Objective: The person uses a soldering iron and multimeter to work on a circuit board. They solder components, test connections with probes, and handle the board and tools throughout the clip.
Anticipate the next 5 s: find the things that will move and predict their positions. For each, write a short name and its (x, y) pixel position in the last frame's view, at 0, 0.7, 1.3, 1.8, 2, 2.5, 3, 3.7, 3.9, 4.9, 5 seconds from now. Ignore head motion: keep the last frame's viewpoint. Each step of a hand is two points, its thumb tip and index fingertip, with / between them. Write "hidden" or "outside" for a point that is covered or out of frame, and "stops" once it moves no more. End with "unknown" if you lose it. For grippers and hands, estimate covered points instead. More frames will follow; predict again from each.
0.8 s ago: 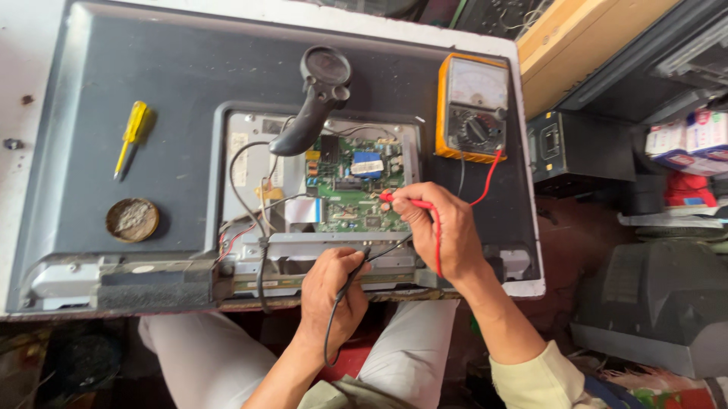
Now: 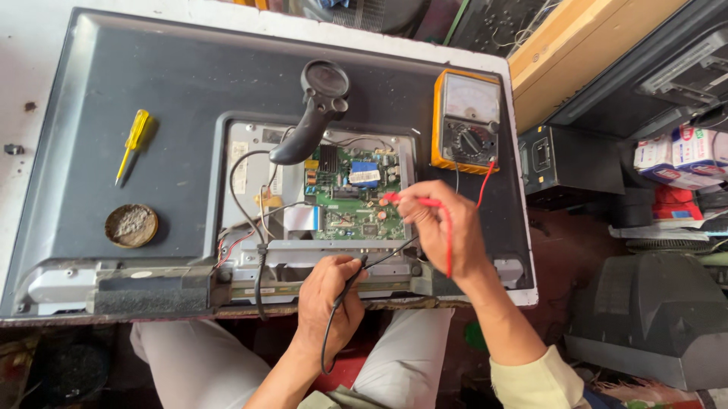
red multimeter probe: (409, 200) (416, 188) (418, 189) (412, 195) (411, 193) (409, 191) (406, 192) (412, 197) (409, 198) (412, 158) (411, 158)
black multimeter probe: (354, 274) (356, 275) (358, 274) (357, 273) (358, 274) (357, 275) (356, 274) (358, 275) (358, 272) (354, 250) (354, 248)
left hand: (348, 277)/(354, 265) (347, 280)/(355, 265) (349, 280)/(356, 266) (351, 277)/(358, 263) (351, 277)/(358, 263) (351, 278)/(357, 264) (352, 276)/(357, 264) (353, 278)/(358, 264) (353, 277)/(359, 262) (355, 250)/(354, 233) (354, 248)/(352, 230)
right hand: (404, 198)/(404, 195) (407, 188)/(412, 185) (408, 188)/(412, 185) (405, 194)/(407, 193) (403, 192)/(407, 191) (401, 190)/(404, 189) (397, 192)/(401, 188) (408, 192)/(410, 194) (400, 195)/(406, 195) (412, 154)/(403, 159) (409, 153)/(402, 161)

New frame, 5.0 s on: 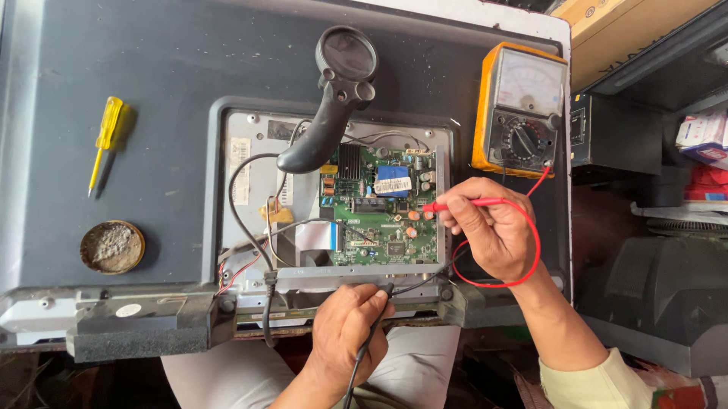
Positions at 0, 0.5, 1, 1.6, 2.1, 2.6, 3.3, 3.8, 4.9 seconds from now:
red multimeter probe: (457, 204) (449, 203) (456, 214) (461, 225) (471, 238) (490, 225) (477, 228) (475, 227) (487, 233)
black multimeter probe: (380, 311) (381, 308) (385, 319) (389, 327) (394, 330) (398, 332) stops
left hand: (380, 305)/(380, 294) (386, 303)/(383, 292) (383, 312)/(386, 304) (392, 317)/(391, 314) (389, 327)/(397, 321) (395, 328)/(400, 321) (396, 325)/(398, 319) (393, 323)/(396, 316) (399, 327)/(404, 321)
right hand: (456, 199)/(444, 205) (441, 201)/(439, 200) (445, 212)/(443, 209) (447, 226)/(448, 222) (457, 239)/(459, 235) (482, 222)/(475, 213) (464, 228)/(463, 221) (464, 226)/(460, 219) (476, 229)/(471, 224)

